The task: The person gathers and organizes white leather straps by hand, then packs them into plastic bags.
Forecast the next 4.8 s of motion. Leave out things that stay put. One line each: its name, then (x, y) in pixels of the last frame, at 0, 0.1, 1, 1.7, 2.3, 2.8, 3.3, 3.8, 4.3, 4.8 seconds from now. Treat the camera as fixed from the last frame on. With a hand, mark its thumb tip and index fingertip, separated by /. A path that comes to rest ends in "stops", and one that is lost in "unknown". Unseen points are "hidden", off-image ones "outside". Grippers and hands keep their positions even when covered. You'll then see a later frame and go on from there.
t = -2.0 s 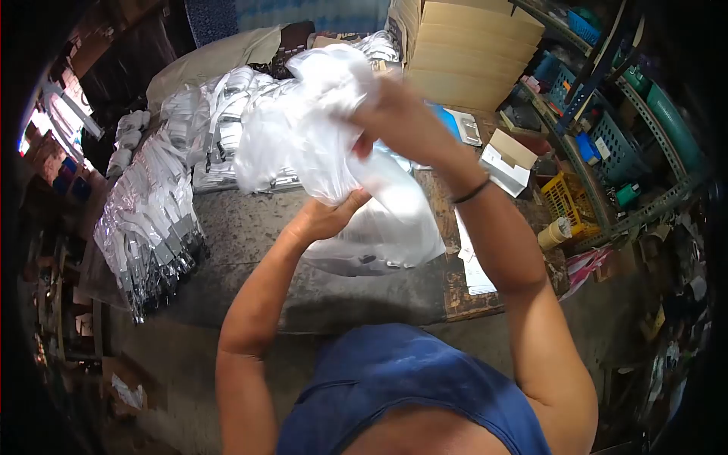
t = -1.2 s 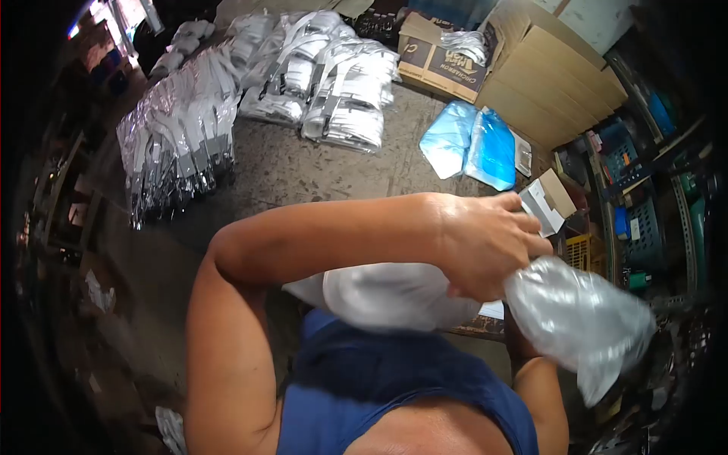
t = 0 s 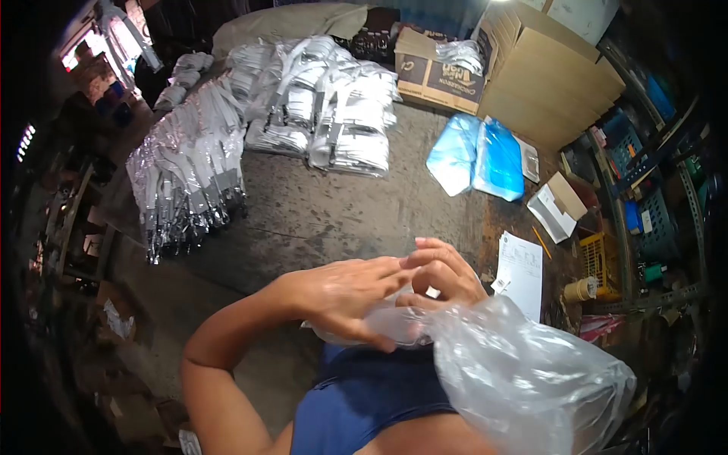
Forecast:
clear plastic bag of white straps: (392, 322) (400, 324) (478, 176) (505, 125) (392, 168) (416, 202) (420, 221) (445, 280) (396, 250) (541, 174)
left hand: (386, 356)/(416, 276) (401, 351)/(427, 290) (550, 81)/(513, 92) (562, 41)/(522, 36) (409, 94)/(440, 56) (436, 52)/(458, 90) (454, 135)/(446, 132) (471, 204)/(466, 199) (412, 201)/(405, 202) (510, 139)/(515, 140)
right hand: (407, 305)/(400, 295) (401, 290)/(397, 282) (449, 181)/(486, 147) (542, 150)/(501, 114) (564, 166)/(551, 147) (437, 74)/(437, 60) (502, 36)/(497, 12) (504, 41)/(498, 31) (493, 199)/(503, 184) (442, 209)/(420, 215)

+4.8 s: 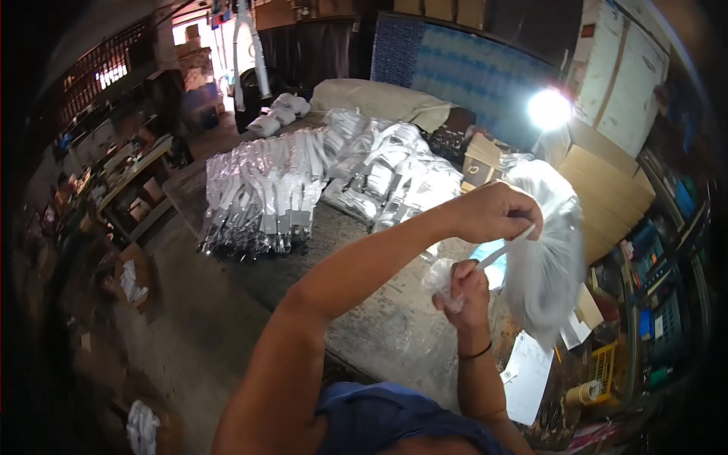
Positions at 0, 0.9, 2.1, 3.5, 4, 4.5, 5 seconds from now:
clear plastic bag of white straps: (544, 253) (423, 332) (459, 300) (420, 278) (362, 321) (354, 320) (337, 326)
left hand: (524, 226)/(529, 228) (428, 307)/(429, 309) (455, 308)/(460, 305) (437, 315)/(445, 311) (364, 289)/(355, 295) (335, 300)/(329, 298) (302, 307)/(315, 325)
right hand: (475, 271)/(459, 274) (434, 308)/(434, 309) (469, 317)/(474, 308) (463, 327)/(463, 292) (412, 321)/(385, 326) (389, 315)/(399, 316) (375, 308)/(374, 314)

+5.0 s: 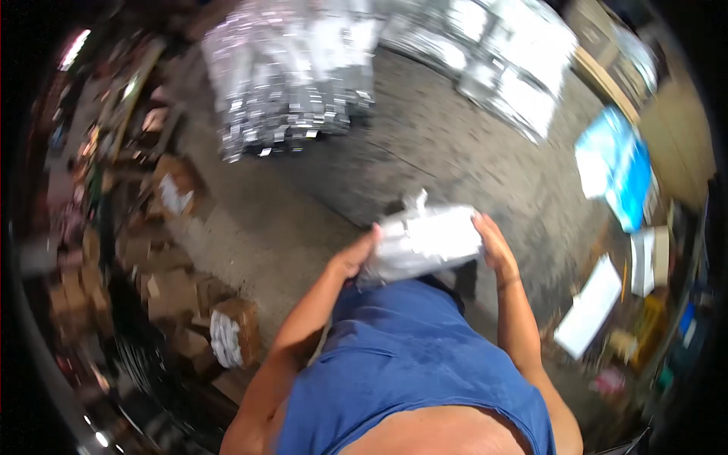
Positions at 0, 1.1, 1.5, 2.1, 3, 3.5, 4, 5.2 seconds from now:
clear plastic bag of white straps: (423, 241) (131, 148) (133, 92) (187, 11) outside stops
left hand: (377, 225)/(393, 234) (123, 182)/(141, 154) (131, 105)/(147, 90) (184, 14)/(190, 15) (247, 9)/(247, 3) (110, 67)/(116, 65) (61, 205)/(52, 202) (258, 83)/(265, 89)
right hand: (473, 216)/(467, 215) (163, 122)/(171, 109) (155, 89)/(168, 67) (186, 79)/(196, 73) (195, 89)/(204, 83) (197, 157)/(205, 156) (239, 276)/(248, 278) (353, 141)/(359, 144)

